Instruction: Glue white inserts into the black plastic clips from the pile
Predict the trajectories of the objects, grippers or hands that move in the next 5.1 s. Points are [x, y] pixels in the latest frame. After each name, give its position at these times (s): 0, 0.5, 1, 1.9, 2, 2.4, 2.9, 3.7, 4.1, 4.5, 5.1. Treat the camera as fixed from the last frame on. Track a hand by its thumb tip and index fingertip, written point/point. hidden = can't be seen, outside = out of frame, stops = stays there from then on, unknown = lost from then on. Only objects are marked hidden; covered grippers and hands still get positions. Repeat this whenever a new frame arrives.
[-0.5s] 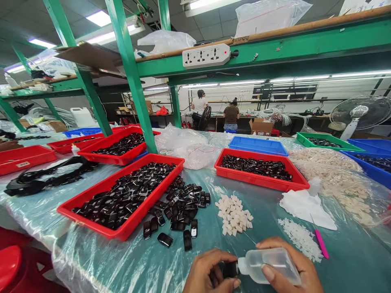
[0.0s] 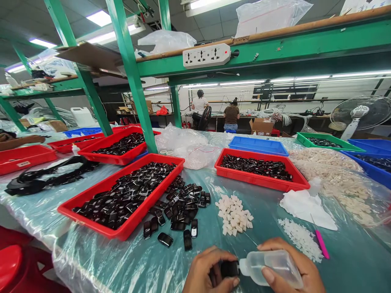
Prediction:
translucent glue bottle: hidden [274, 251] [274, 227] stops
black plastic clip: [230, 269] [229, 263] [231, 261] [232, 261] [230, 260] [233, 262] [231, 257] [231, 258] [233, 262] stops
small white insert: hidden hidden hidden hidden hidden [239, 241] [234, 248] [235, 251] [238, 256] stops
left hand: [239, 281]/[239, 265] [236, 276]/[236, 258] [236, 266]/[236, 255] [229, 250]/[242, 261] [226, 243]/[241, 259] [238, 265]/[249, 270] [237, 262]/[249, 269] [235, 262]/[241, 257] [236, 269]/[241, 259] [234, 267]/[240, 258] [237, 269]/[246, 269]

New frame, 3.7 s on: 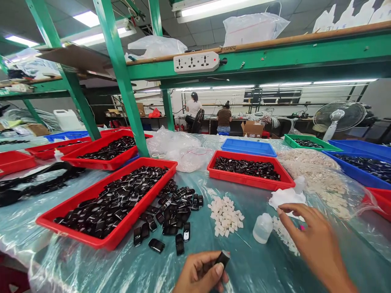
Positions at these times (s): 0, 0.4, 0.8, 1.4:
left hand: [225, 264]/[232, 258] [227, 270]/[232, 260] [225, 268]/[231, 259] [227, 270]/[237, 270]
right hand: [280, 215]/[278, 215] [274, 223]/[271, 228] [278, 216]/[273, 214] [240, 252]/[241, 252]

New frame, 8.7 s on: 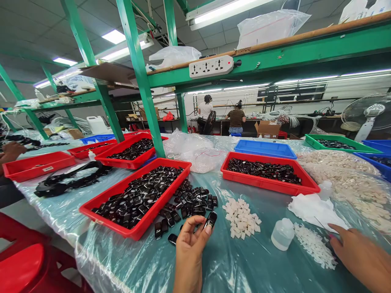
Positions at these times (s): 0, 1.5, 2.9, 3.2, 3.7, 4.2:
translucent glue bottle: [282, 234] [282, 234] [282, 234] [282, 232] [278, 233] [272, 238]
black plastic clip: [210, 221] [244, 250] [225, 234] [229, 248] [232, 255] [232, 257]
left hand: [213, 224]/[203, 219] [240, 250]/[241, 241] [230, 233]/[229, 228] [238, 251]/[234, 243] [240, 259]/[237, 249] [238, 265]/[236, 251]

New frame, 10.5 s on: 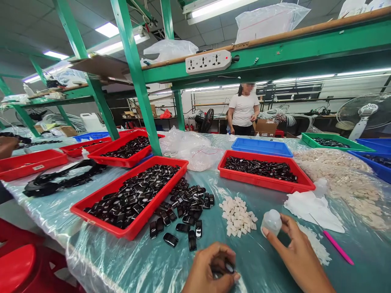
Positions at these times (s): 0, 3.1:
black plastic clip: [228, 267] [224, 255]
left hand: [236, 276]/[236, 260] [228, 265]/[226, 250]
right hand: [266, 227]/[270, 217] [260, 223]/[258, 215]

